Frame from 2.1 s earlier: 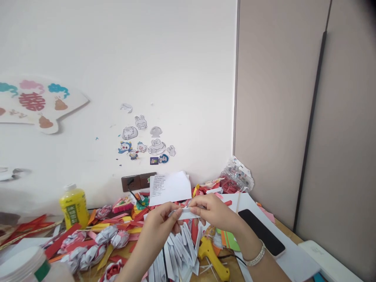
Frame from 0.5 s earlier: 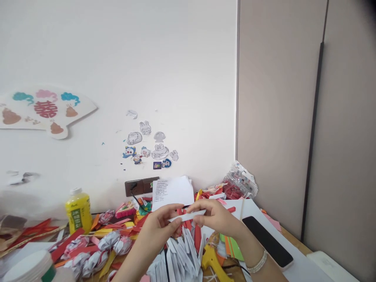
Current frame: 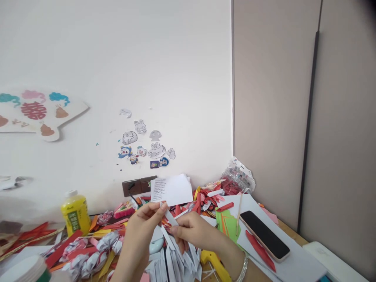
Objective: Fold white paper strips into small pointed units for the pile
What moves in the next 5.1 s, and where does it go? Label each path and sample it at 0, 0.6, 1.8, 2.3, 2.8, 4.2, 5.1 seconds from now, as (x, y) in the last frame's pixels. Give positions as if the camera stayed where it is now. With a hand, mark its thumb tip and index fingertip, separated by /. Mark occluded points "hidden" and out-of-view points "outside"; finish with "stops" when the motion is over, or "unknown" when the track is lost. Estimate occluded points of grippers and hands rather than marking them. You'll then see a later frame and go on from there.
white folded paper strip: (171, 219) (163, 226) hidden hidden hidden hidden hidden
white folded paper strip: hidden hidden hidden hidden hidden (186, 215) (186, 223)
left hand: (171, 203)/(166, 207) (164, 201)/(164, 210) (138, 206)/(144, 208) (188, 228)/(190, 240) (186, 227)/(191, 230) (194, 212)/(196, 225) (196, 212)/(200, 234)
right hand: (169, 231)/(178, 246) (161, 232)/(168, 254) unknown

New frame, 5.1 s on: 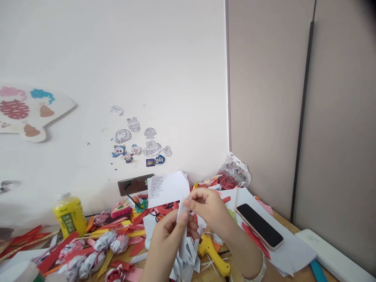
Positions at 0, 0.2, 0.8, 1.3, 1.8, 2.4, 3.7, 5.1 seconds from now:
white folded paper strip: (182, 220) (182, 221) (182, 221) (181, 222) (181, 222) (184, 222) (183, 222) (192, 211)
left hand: (192, 209)/(196, 230) (190, 210)/(194, 232) (190, 210)/(191, 235) (188, 209)/(190, 233) (188, 209)/(191, 236) (177, 208)/(177, 209) (181, 210)/(177, 227) (194, 214)/(191, 229)
right hand: (184, 201)/(187, 208) (184, 200)/(187, 208) (182, 200)/(185, 206) (181, 200)/(171, 209) (182, 200)/(169, 207) (180, 203)/(185, 220) (185, 197)/(198, 209) (194, 188)/(206, 200)

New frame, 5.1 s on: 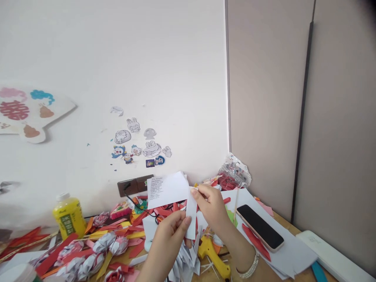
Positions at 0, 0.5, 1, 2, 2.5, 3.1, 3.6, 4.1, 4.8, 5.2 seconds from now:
white folded paper strip: (192, 212) (193, 210) (189, 205) (197, 208) (200, 219) (195, 224) (195, 224) (188, 221) (185, 227) (184, 229)
left hand: (194, 215)/(191, 231) (197, 219)/(194, 233) (193, 210)/(192, 219) (192, 215)/(189, 233) (193, 224)/(188, 242) (190, 216)/(190, 232) (196, 227)/(194, 225) (193, 219)/(193, 229) (190, 215)/(194, 227) (185, 211)/(189, 220)
right hand: (194, 189)/(206, 201) (196, 187)/(207, 200) (191, 189)/(192, 199) (197, 190)/(197, 199) (206, 192)/(220, 202) (191, 203)/(206, 212) (189, 200)/(206, 210) (186, 211)/(203, 218) (184, 211)/(182, 213) (185, 203)/(181, 222)

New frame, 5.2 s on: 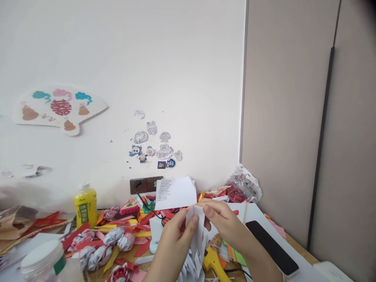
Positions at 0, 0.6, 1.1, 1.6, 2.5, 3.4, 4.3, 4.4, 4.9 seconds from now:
white folded paper strip: (197, 230) (198, 233) (196, 234) (196, 236) (191, 234) (197, 235) (204, 237) stops
left hand: (199, 213)/(201, 223) (199, 215)/(201, 227) (198, 213)/(198, 229) (196, 215)/(196, 230) (192, 212)/(193, 224) (190, 218)/(193, 207) (194, 215)/(191, 231) (194, 214)/(191, 231) (194, 213)/(193, 229)
right hand: (202, 204)/(195, 223) (203, 200)/(192, 211) (197, 213)/(197, 211) (198, 211)/(197, 214) (192, 208)/(191, 212) (201, 217)/(191, 206) (196, 219)/(203, 230) (197, 218)/(204, 230) (198, 216)/(200, 226)

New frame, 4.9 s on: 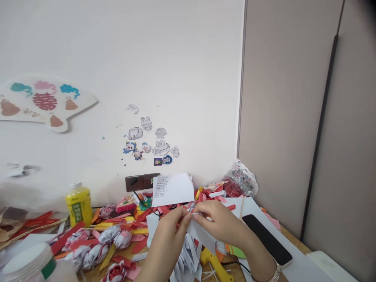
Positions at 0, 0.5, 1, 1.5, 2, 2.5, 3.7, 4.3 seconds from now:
white folded paper strip: (201, 233) (201, 233) (206, 234) (191, 202) (190, 193) (192, 190) (187, 194) (186, 194)
left hand: (191, 212)/(190, 227) (190, 213)/(190, 228) (190, 218)/(189, 234) (182, 205)/(182, 213) (187, 204)/(184, 210) (193, 208)/(191, 210) (189, 208)/(185, 221) (186, 206)/(182, 221)
right hand: (194, 214)/(196, 224) (194, 215)/(198, 224) (198, 216)/(200, 224) (191, 219)/(182, 215) (190, 212)/(188, 211) (192, 207)/(191, 206) (193, 210)/(184, 203) (195, 208)/(186, 196)

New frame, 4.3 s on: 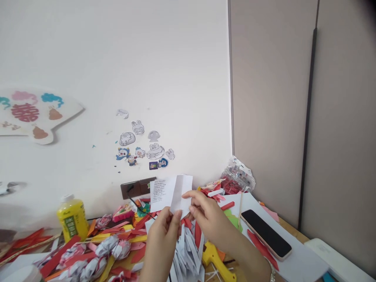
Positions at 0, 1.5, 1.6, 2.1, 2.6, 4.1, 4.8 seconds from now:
white folded paper strip: (182, 197) (189, 235) (187, 231) (187, 229) (187, 231) (184, 219) (176, 198)
left hand: (182, 210)/(179, 225) (184, 212)/(185, 223) (183, 210)/(186, 219) (180, 210)/(185, 214) (179, 210)/(181, 221) (178, 213)/(179, 224) (178, 208)/(179, 224)
right hand: (191, 210)/(181, 200) (187, 210)/(180, 212) (187, 209)/(179, 209) (186, 208)/(180, 211) (185, 213)/(183, 217) (187, 209)/(184, 214) (183, 215)/(181, 219)

